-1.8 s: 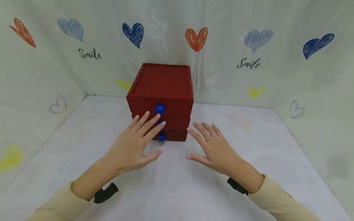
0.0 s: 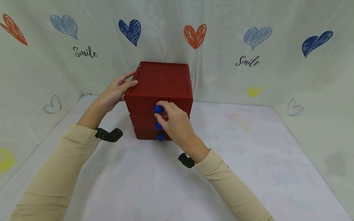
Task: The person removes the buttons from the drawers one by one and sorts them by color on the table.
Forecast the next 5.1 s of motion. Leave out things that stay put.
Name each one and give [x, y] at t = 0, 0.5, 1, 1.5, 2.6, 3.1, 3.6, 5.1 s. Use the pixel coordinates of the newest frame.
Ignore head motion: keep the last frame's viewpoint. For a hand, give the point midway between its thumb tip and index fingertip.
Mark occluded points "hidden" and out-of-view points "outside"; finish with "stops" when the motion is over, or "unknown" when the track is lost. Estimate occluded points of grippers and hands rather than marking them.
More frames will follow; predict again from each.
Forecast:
red drawer with blue knob: [159, 106] [159, 107] [158, 111] [157, 118] [155, 133] [154, 140] [153, 144] [153, 144]
right hand: [154, 111] [153, 112] [153, 117] [152, 127] [149, 146] [148, 154] [146, 160] [172, 130]

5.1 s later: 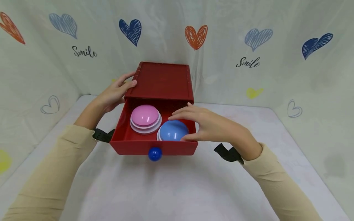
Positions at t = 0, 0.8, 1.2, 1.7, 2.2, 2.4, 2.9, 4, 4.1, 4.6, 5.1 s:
blue button with white base: [173, 132] [175, 132] [175, 125] [180, 113] [201, 110] [208, 111] [213, 115] [212, 123] [211, 123] [209, 125] [209, 127]
right hand: [174, 131] [173, 137] [171, 130] [177, 116] [199, 111] [206, 112] [213, 115] [211, 124] [210, 124] [208, 126] [207, 127]

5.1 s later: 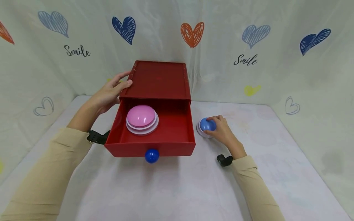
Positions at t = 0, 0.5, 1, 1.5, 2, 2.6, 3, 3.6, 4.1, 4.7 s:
right hand: [205, 126] [204, 126] [205, 125] [207, 114] [198, 104] [175, 102] [155, 106] [133, 121] stops

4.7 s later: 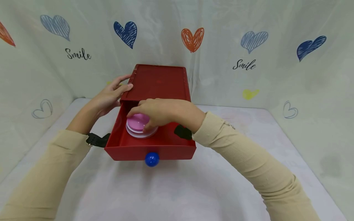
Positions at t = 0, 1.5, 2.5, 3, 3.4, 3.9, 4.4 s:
pink button with white base: [142, 123] [179, 111] [221, 115] [226, 120] [229, 123] stops
right hand: [133, 125] [173, 109] [222, 117] [225, 122] [228, 124] stops

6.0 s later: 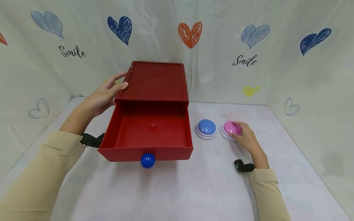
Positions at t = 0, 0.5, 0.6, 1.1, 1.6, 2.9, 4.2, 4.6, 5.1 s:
red drawer with blue knob: [147, 152] [147, 152] [147, 152] [147, 152] [147, 152] [147, 152] [148, 140] stops
right hand: [232, 128] [234, 129] [234, 129] [232, 120] [217, 129] [149, 172] [146, 153] stops

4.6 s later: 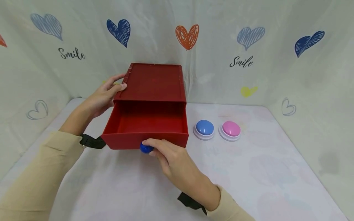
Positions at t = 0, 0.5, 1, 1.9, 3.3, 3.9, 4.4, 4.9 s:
red drawer with blue knob: [146, 139] [146, 139] [147, 130] [150, 114] [151, 111] stops
right hand: [144, 151] [144, 151] [146, 140] [149, 120] [154, 130] [148, 132] [149, 133] [148, 139]

